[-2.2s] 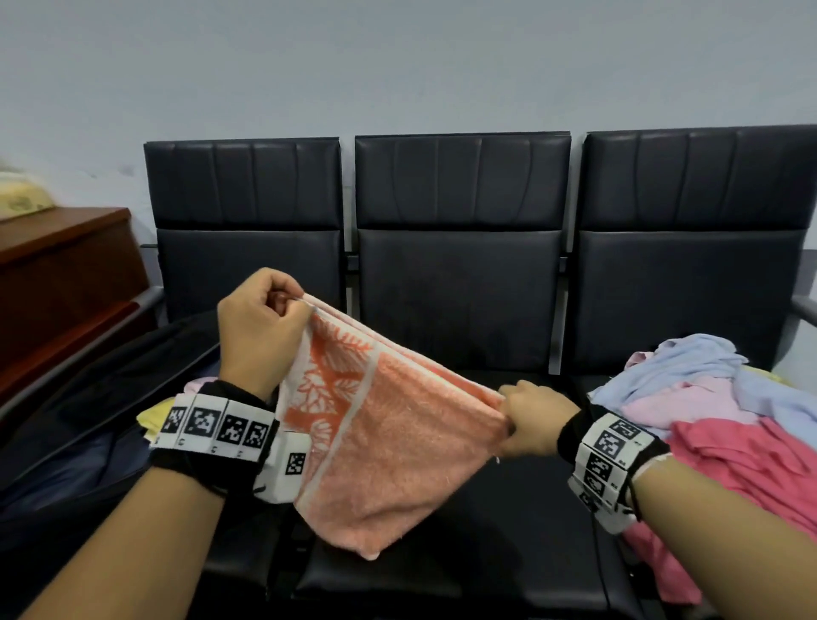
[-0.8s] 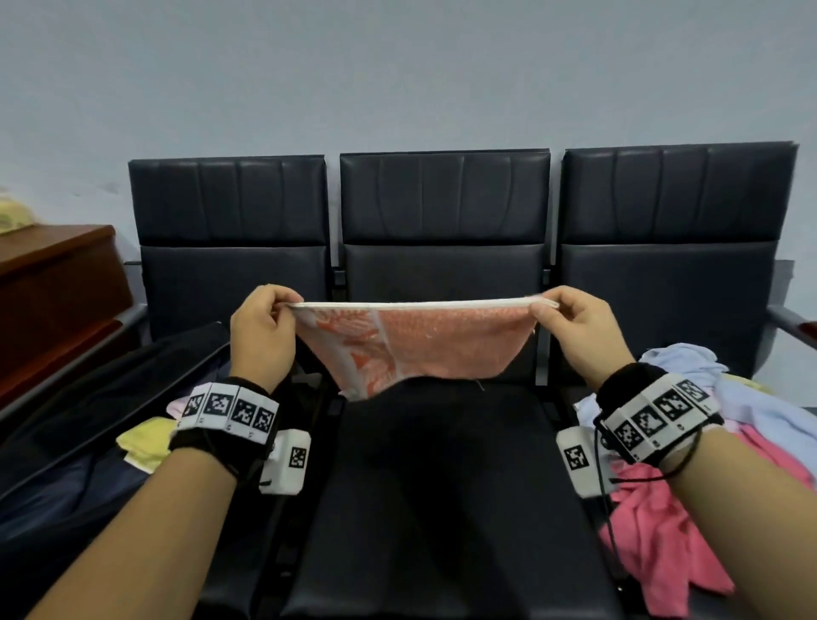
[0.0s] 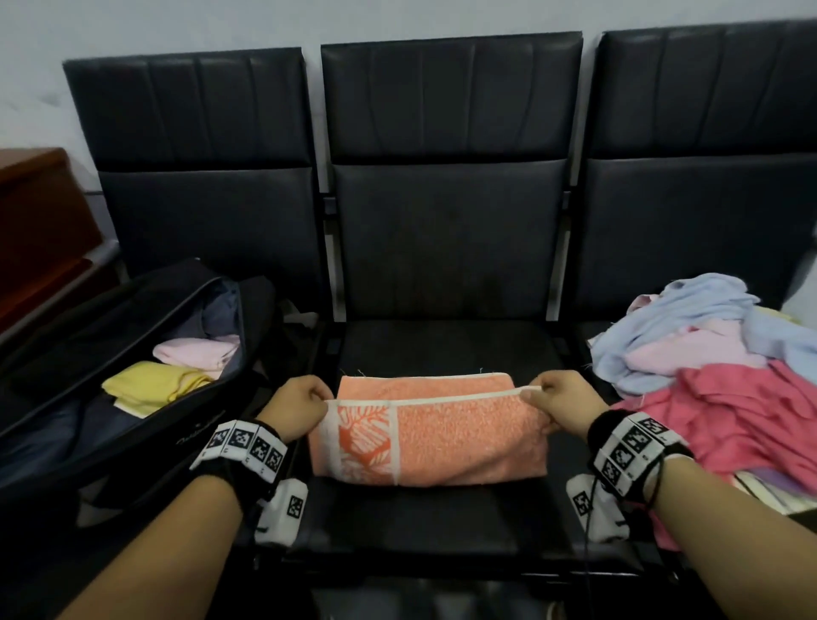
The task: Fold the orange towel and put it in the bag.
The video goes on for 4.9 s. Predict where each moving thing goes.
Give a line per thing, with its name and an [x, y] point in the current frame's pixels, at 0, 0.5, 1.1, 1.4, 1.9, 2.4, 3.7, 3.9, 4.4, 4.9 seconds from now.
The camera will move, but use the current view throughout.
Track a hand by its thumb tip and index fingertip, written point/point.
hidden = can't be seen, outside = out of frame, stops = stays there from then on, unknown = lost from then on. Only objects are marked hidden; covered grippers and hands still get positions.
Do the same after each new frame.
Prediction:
orange patterned towel: [430, 435] [430, 427] [450, 435] [457, 436] [419, 443] [409, 435] [409, 415] [418, 421] [423, 428] [354, 376]
left hand: [315, 408]/[330, 406] [332, 371]/[341, 361] [350, 423]/[364, 419] [385, 415]/[394, 409] [400, 425]/[402, 408] [375, 438]/[368, 408] [389, 446]/[388, 425] [381, 424]/[381, 412] [381, 410]/[376, 412] [344, 389]/[331, 330]
right hand: [522, 395]/[528, 403] [514, 366]/[512, 365] [518, 407]/[520, 403] [516, 393]/[511, 386] [431, 395]/[426, 379] [436, 458]/[422, 447] [438, 427]/[430, 415] [441, 405]/[443, 393] [442, 409]/[453, 408] [343, 360]/[336, 330]

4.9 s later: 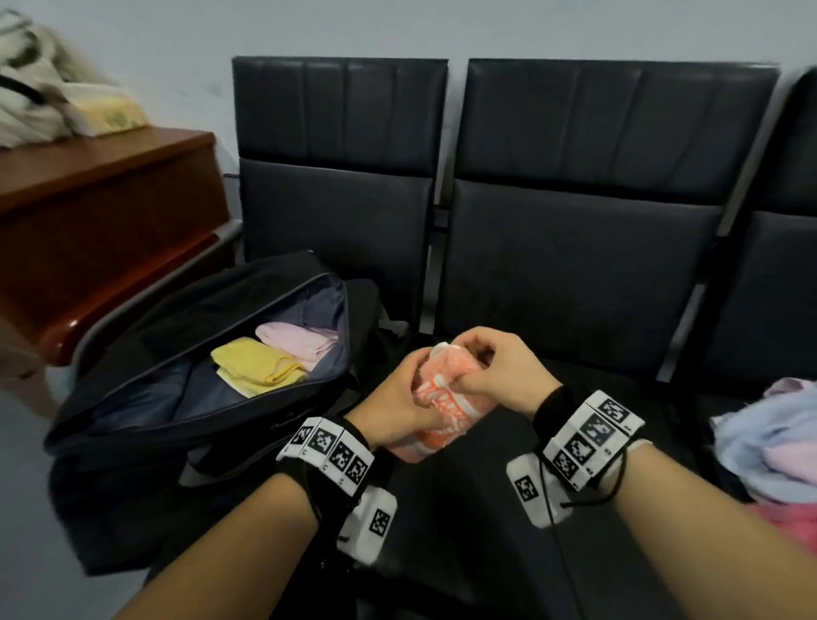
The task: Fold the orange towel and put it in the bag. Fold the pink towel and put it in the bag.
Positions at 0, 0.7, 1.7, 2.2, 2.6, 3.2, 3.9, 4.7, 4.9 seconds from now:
orange patterned towel: [444, 400] [243, 349] [236, 394] [209, 378] stops
bright pink towel: [789, 522] [789, 522] [789, 522] [789, 522] [789, 522] outside outside outside outside
left hand: [449, 421]/[439, 352] [215, 338]/[223, 331] [219, 390]/[219, 391] [276, 334]/[283, 321] [567, 369]/[584, 363] [796, 496]/outside outside outside outside
right hand: [453, 390]/[450, 357] [237, 335]/[251, 313] [237, 385]/[244, 370] [312, 326]/[313, 311] [656, 377]/[653, 358] outside outside outside outside

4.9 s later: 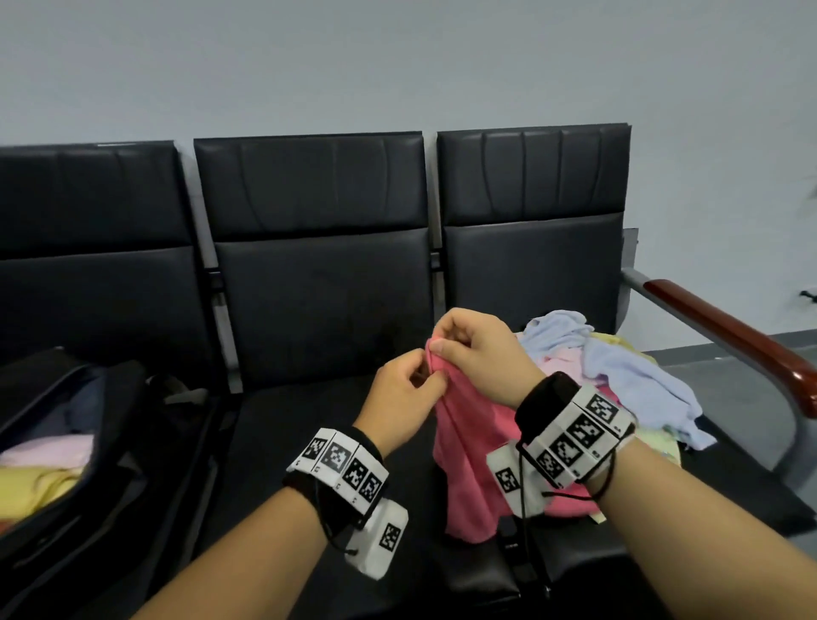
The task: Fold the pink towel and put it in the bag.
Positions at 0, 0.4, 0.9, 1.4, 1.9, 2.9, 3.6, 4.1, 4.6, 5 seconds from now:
bright pink towel: [472, 441] [319, 503] [237, 473] [235, 493] [230, 514] [231, 484] [202, 544] [200, 546] [199, 517] [166, 493]
left hand: [443, 372]/[441, 381] [294, 421]/[300, 427] [164, 455]/[171, 450] [204, 417]/[212, 419] [260, 398]/[267, 400] [125, 374]/[145, 363] [262, 395]/[270, 389] [255, 423]/[277, 394] [225, 372]/[238, 354] [101, 329]/[106, 305]
right hand: [432, 343]/[435, 347] [324, 346]/[326, 350] [371, 333]/[367, 338] [333, 358]/[330, 364] [283, 409]/[284, 411] [382, 363]/[366, 363] [263, 408]/[271, 412] [260, 402]/[278, 406] [291, 446]/[303, 442] [345, 460]/[358, 450]

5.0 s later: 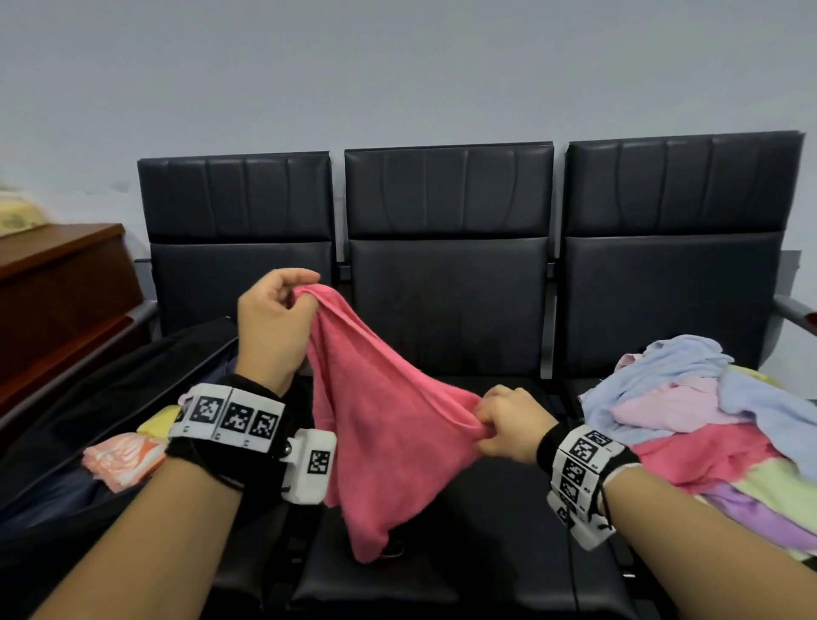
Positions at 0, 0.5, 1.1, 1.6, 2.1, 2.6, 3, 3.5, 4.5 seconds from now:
bright pink towel: [383, 428] [378, 408] [391, 424] [424, 403] [425, 397] [432, 491] [434, 485] [433, 491] [416, 488]
left hand: [308, 297]/[317, 277] [254, 322]/[265, 306] [249, 324]/[266, 318] [298, 324]/[311, 314] [307, 368]/[318, 372] [325, 455]/[335, 458] [339, 430]/[352, 427] [342, 471]/[349, 460] [400, 469]/[404, 465]
right hand: [473, 446]/[484, 439] [501, 342]/[499, 345] [521, 332]/[525, 330] [534, 306]/[533, 304] [540, 371]/[543, 371] [536, 450]/[535, 448] [528, 445]/[528, 445] [506, 480]/[521, 480] [416, 444]/[413, 434]

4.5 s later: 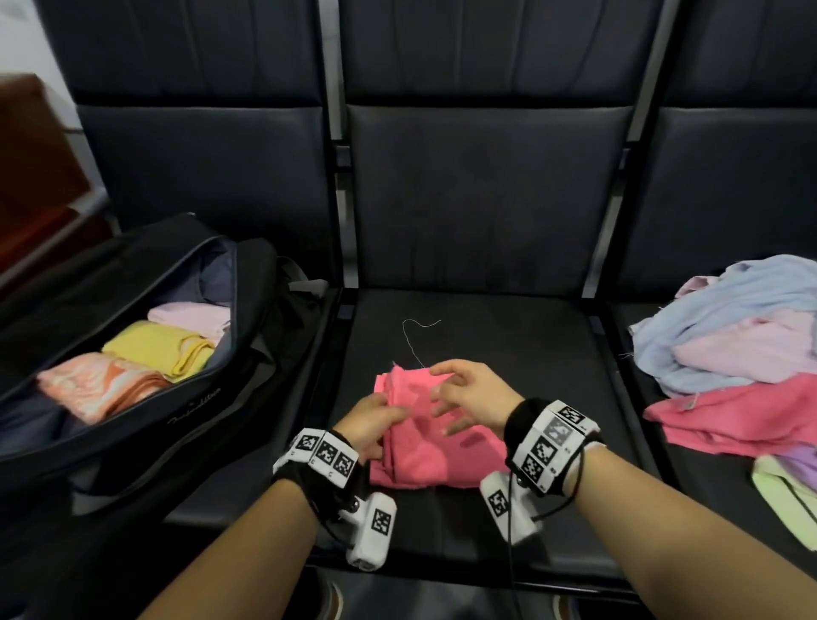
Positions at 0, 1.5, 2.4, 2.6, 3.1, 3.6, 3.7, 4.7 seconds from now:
bright pink towel: [431, 437] [432, 400] [436, 403] [433, 398] [332, 415] [139, 375] [98, 370] [64, 359]
black duffel bag: [140, 364] [140, 364] [140, 364] [140, 364] [140, 364] [140, 364] [140, 364] [190, 370]
left hand: [412, 413]/[417, 406] [412, 427]/[415, 423] [393, 392]/[386, 394] [385, 406]/[380, 398] [350, 419]/[356, 359] [131, 359]/[130, 331] [80, 354]/[82, 329] outside
right hand: [434, 389]/[430, 374] [459, 457]/[440, 421] [466, 392]/[480, 395] [462, 381]/[479, 376] [321, 376]/[329, 342] [116, 338]/[152, 311] [85, 364]/[102, 336] [60, 354]/[74, 339]

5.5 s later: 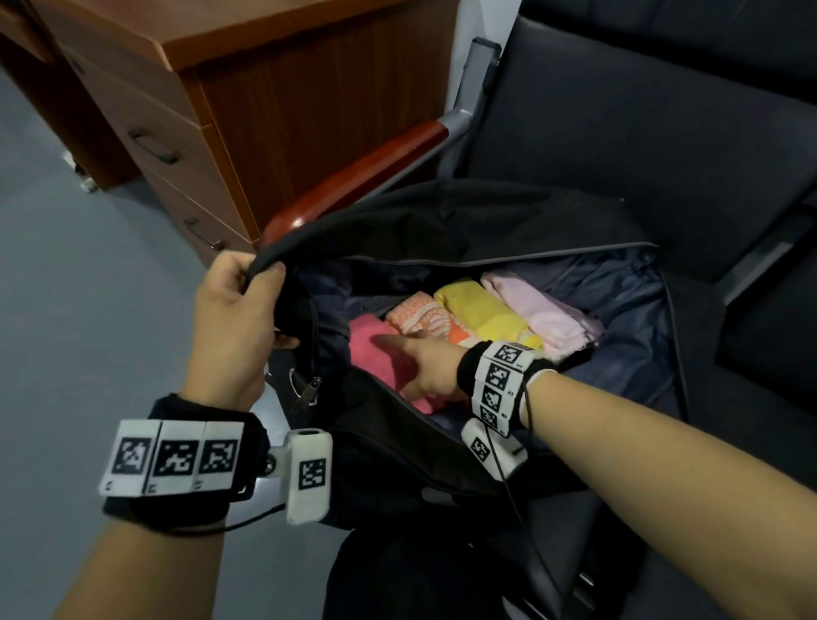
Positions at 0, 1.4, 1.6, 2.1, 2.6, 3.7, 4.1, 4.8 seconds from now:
bright pink towel: [387, 358] hidden hidden hidden hidden outside stops
left hand: [273, 262]/[271, 272] outside outside outside outside outside outside outside
right hand: [407, 398]/[378, 337] outside outside outside outside outside outside outside

